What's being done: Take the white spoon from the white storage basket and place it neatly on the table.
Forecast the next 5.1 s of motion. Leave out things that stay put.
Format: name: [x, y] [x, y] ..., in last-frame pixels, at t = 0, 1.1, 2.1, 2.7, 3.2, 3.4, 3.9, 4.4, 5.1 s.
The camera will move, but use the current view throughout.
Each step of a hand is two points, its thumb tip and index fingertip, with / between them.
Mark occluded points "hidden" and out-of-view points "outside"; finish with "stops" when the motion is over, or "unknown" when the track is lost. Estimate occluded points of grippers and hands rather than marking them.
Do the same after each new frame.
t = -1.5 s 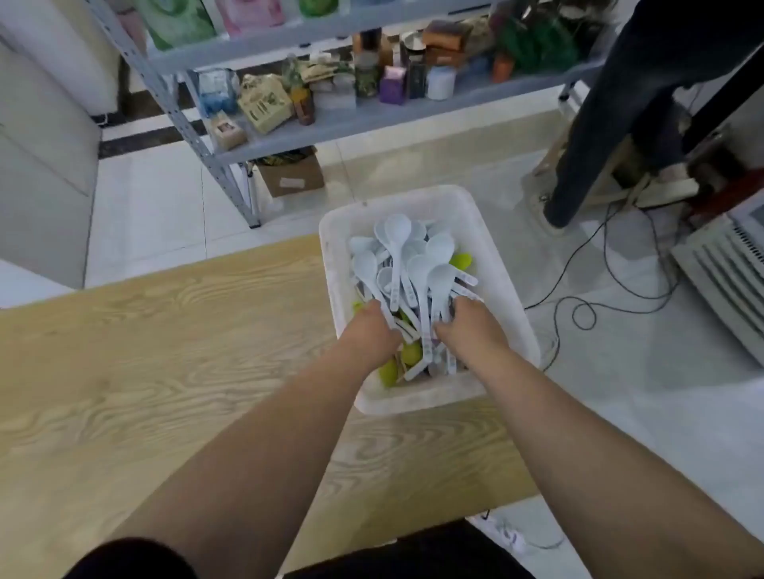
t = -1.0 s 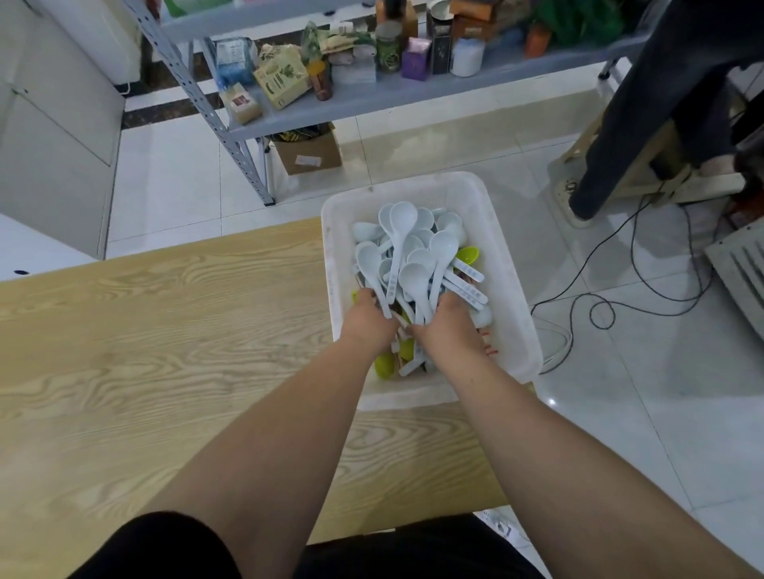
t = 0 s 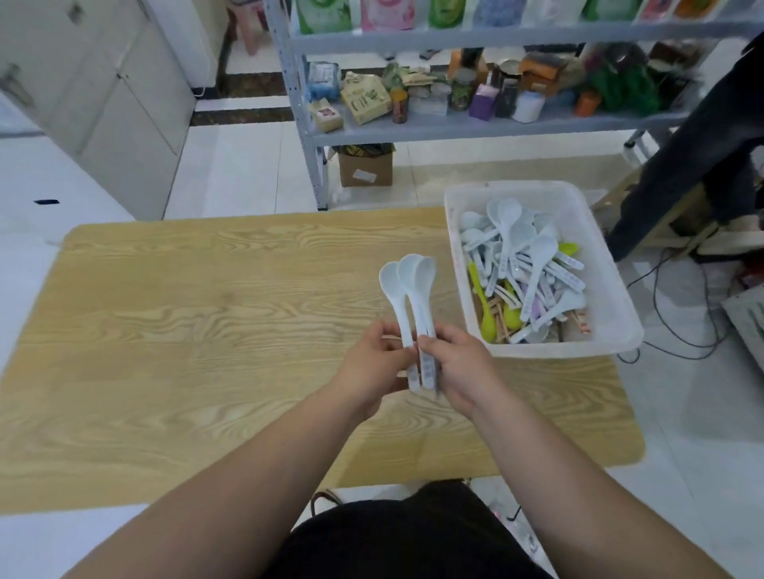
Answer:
bunch of white spoons: [413, 310] [103, 381] [93, 352] stops
bunch of white spoons: hidden hidden hidden hidden hidden hidden hidden [533, 245] [550, 247]
left hand: [418, 353]/[409, 337] [96, 417]/[92, 406] [92, 409]/[99, 359] [320, 469]/[338, 427] [419, 418]/[439, 386] [454, 386]/[465, 358] [502, 301]/[496, 276] [523, 251]/[502, 243] [518, 265]/[515, 267]
right hand: [418, 342]/[407, 333] [101, 397]/[100, 395] [126, 390]/[145, 361] [364, 478]/[370, 460] [471, 451]/[470, 430] [517, 414]/[508, 397] [525, 291]/[519, 277] [566, 286]/[559, 282] [589, 278]/[590, 260]

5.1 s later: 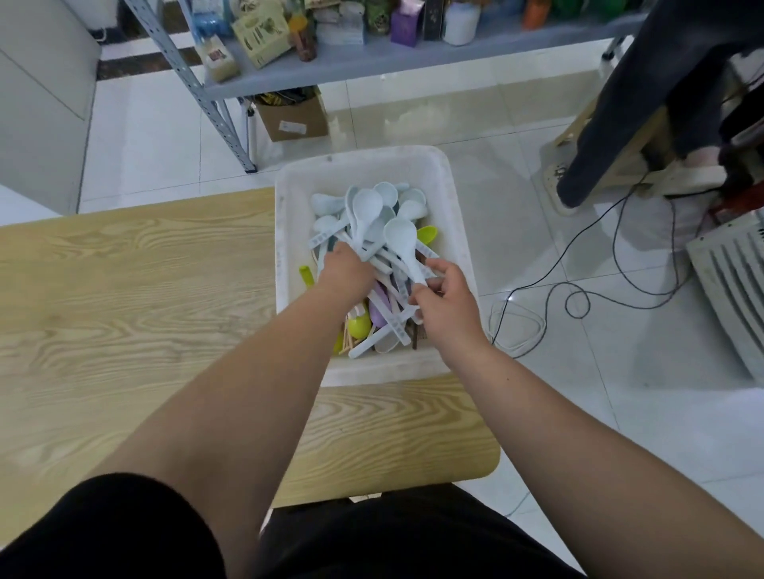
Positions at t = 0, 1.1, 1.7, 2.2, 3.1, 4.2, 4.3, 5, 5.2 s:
bunch of white spoons: [386, 242] outside outside outside outside outside stops
left hand: [358, 264]/[361, 263] outside outside outside outside outside/[150, 531] [137, 559]/[173, 512] [309, 391]/[322, 337] [336, 380]/[340, 358]
right hand: [419, 284]/[424, 260] outside outside outside outside outside/[179, 555] outside/[201, 539] [362, 383]/[377, 346] [386, 371]/[400, 370]

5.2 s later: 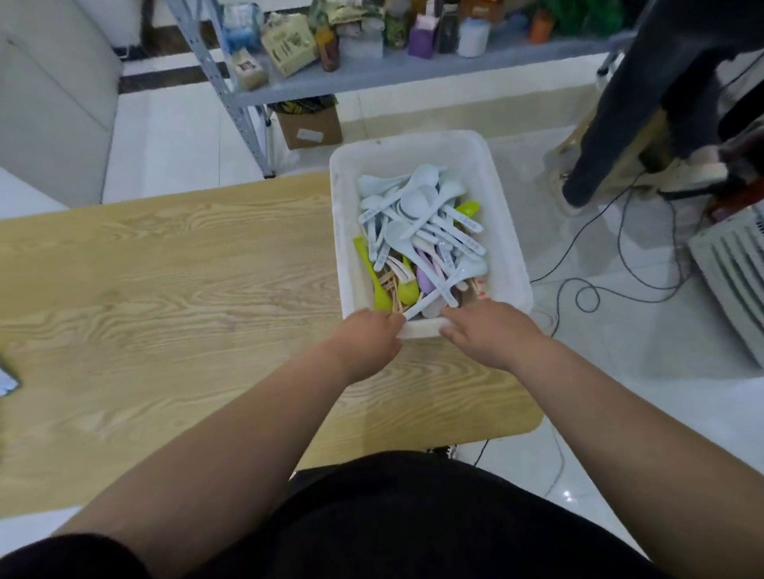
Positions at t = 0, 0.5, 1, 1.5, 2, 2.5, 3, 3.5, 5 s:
white plastic storage basket: [426, 234] [439, 306] [433, 300] stops
bunch of white spoons: hidden hidden [426, 298] [435, 283] [435, 278] [337, 345] [109, 494] [24, 462] [7, 369]
left hand: [397, 333]/[395, 317] [420, 418]/[417, 403] [430, 283]/[420, 270] [396, 276]/[388, 260] [393, 289]/[389, 292] [351, 387]/[360, 364] [105, 565]/[111, 533] outside/[20, 490] outside
right hand: [445, 323]/[453, 326] [462, 386]/[472, 396] [469, 349]/[453, 332] [491, 337]/[478, 314] [480, 308]/[476, 304] [345, 352]/[329, 349] [54, 518]/[71, 521] outside outside

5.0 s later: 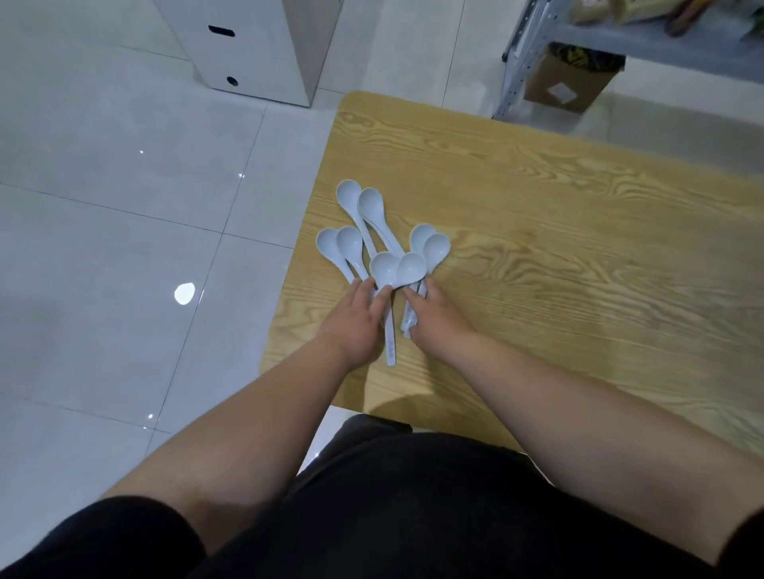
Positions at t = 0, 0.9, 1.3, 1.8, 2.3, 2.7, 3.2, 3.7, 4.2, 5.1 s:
left hand: [375, 326]/[379, 280] [489, 382]/[493, 355] [688, 503]/[679, 474] outside outside outside outside outside outside outside
right hand: [414, 324]/[406, 281] [534, 395]/[523, 383] [734, 530]/[707, 510] outside outside outside outside outside outside outside

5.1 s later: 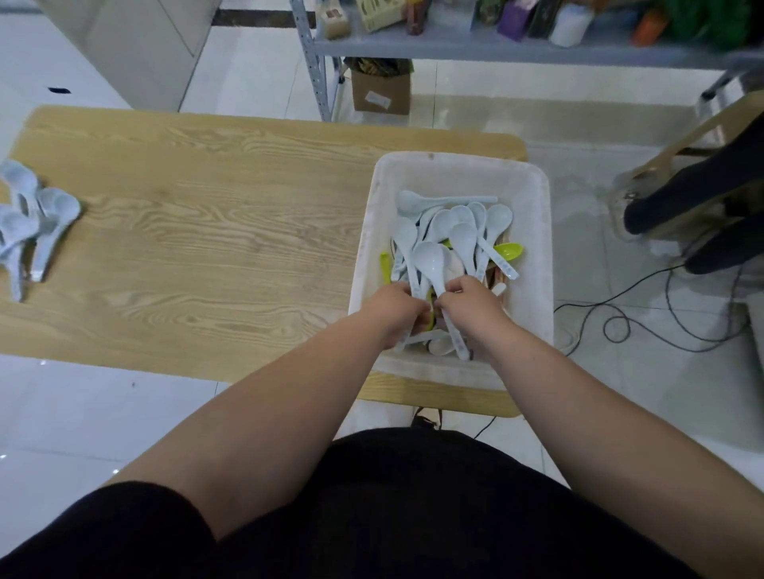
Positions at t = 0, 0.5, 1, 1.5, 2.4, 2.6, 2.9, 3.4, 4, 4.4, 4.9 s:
bunch of white spoons: [427, 282] [305, 270] [157, 289] [75, 280] [71, 235] [79, 234] stops
left hand: [429, 312]/[430, 307] [297, 340]/[293, 324] [138, 335]/[140, 330] [71, 291]/[64, 291] [31, 273]/[40, 247] [33, 285]/[55, 266] [32, 292]/[55, 259] [135, 373]/[166, 346] [260, 390]/[286, 365] [320, 349]/[331, 334] [375, 309]/[387, 295]
right hand: [441, 302]/[435, 301] [292, 289]/[323, 269] [156, 301]/[158, 286] [67, 290]/[55, 285] [56, 242]/[73, 232] [61, 273]/[81, 248] [65, 290]/[83, 264] [160, 379]/[176, 370] [295, 403]/[307, 382] [348, 346]/[361, 328] [450, 274]/[464, 254]

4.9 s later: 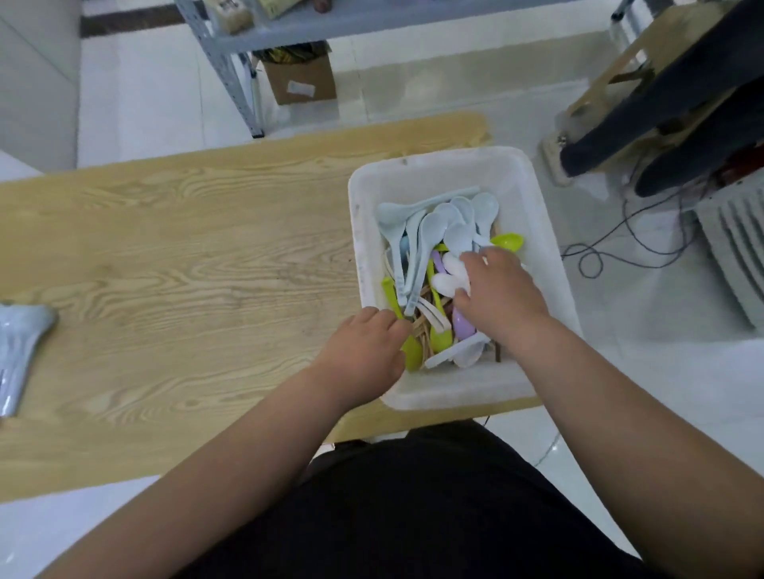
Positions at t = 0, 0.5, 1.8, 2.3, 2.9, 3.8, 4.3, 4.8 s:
bunch of white spoons: hidden [443, 254] [463, 265] [410, 306] [198, 460] [43, 430] outside outside
left hand: [399, 350]/[404, 328] [419, 315]/[428, 290] [443, 293]/[457, 284] [404, 339]/[415, 330] [219, 494]/[229, 471] [69, 471]/[86, 455] [1, 434]/outside outside
right hand: [462, 288]/[468, 262] [477, 274]/[472, 258] [476, 290]/[461, 281] [416, 313]/[408, 319] [204, 455]/[210, 411] [49, 436]/[49, 437] [11, 405]/[16, 403] [2, 379]/[10, 360]

